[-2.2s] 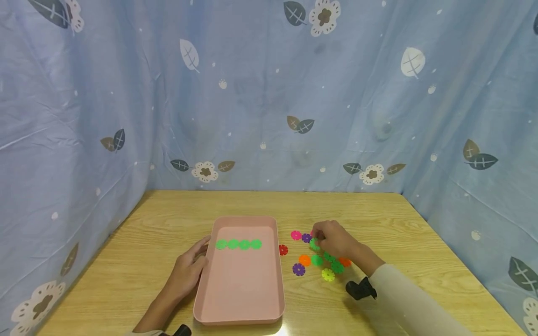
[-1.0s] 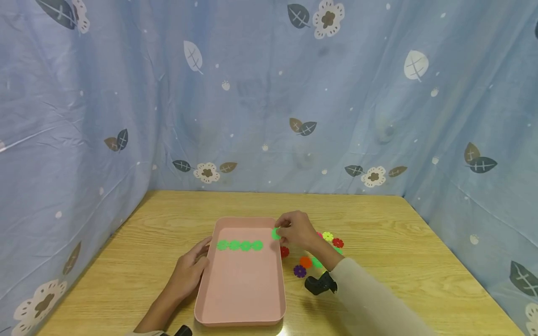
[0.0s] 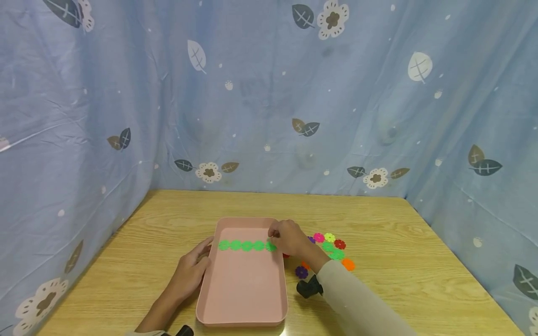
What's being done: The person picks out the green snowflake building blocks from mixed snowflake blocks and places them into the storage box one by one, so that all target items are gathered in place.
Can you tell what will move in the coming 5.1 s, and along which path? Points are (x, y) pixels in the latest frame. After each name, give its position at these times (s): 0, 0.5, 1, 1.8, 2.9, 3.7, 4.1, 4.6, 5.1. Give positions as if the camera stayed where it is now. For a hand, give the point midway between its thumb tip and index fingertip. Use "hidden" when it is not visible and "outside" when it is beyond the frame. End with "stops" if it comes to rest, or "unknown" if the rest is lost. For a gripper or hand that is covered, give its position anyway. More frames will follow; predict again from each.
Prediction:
green snowflake block: (328, 247) (328, 247) (328, 247) (328, 247) (328, 247) (327, 246) (325, 245) (322, 238) (303, 236)
right hand: (270, 240) (271, 246) (270, 245) (277, 232) (327, 236) (330, 248) (328, 248) (325, 237) (305, 234)

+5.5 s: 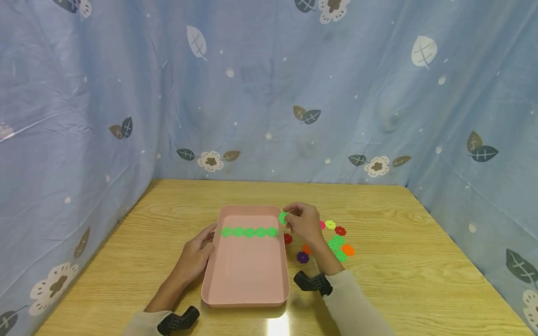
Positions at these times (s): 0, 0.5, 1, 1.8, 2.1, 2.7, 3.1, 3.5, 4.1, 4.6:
green snowflake block: (283, 217) (253, 222) (234, 234) (227, 243) stops
right hand: (287, 216) (255, 222) (237, 232) (232, 240) (231, 242) (230, 243) (228, 245) (228, 244) (229, 241) (234, 234)

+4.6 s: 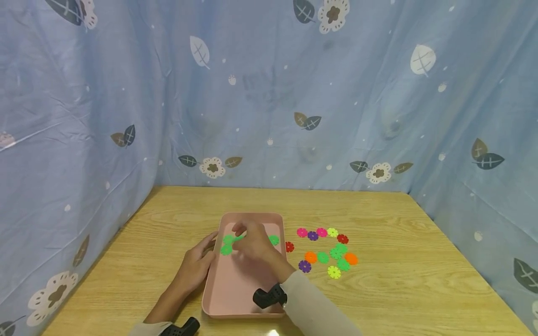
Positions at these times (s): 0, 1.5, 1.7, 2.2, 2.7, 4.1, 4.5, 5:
green snowflake block: (335, 254) (335, 254) (335, 254) (335, 254) (336, 251) (309, 228) (280, 227) (264, 227)
right hand: (234, 241) (300, 232) (310, 235) (328, 239) (336, 253) (313, 227) (283, 225) (265, 225)

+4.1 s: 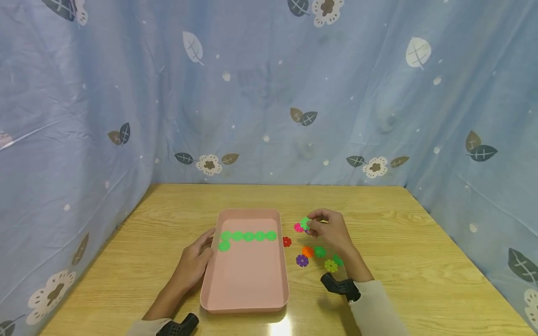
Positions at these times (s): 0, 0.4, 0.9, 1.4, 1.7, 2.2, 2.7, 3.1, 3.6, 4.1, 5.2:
green snowflake block: (305, 223) (277, 223) (261, 223) (240, 227) (234, 233) (235, 245) stops
right hand: (309, 222) (280, 221) (262, 221) (242, 226) (237, 232) (238, 243) (238, 245) (240, 238) (238, 245) (239, 231) (306, 219)

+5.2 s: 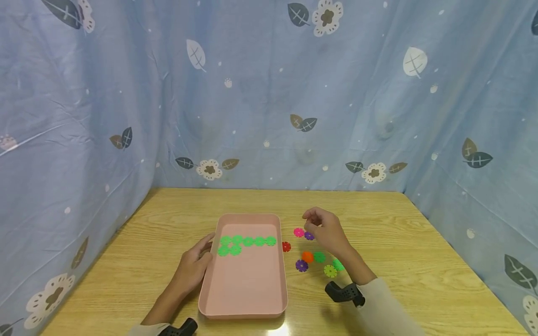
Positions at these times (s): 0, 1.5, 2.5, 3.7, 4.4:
green snowflake block: (319, 257) (319, 257) (317, 257) (286, 237) (258, 247)
right hand: (306, 224) (325, 263) (322, 263) (288, 237) (260, 245)

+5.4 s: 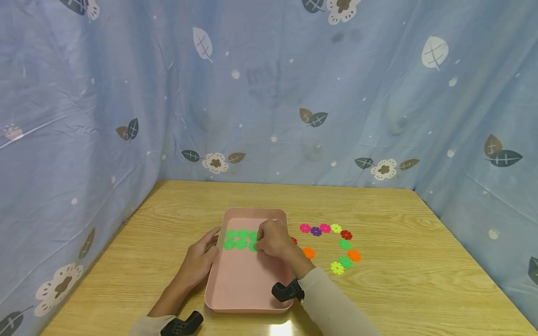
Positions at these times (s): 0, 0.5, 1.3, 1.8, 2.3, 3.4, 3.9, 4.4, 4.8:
right hand: (258, 246) (257, 245) (263, 230) (287, 227) (314, 231) (347, 246) (345, 247) (347, 247) (347, 243)

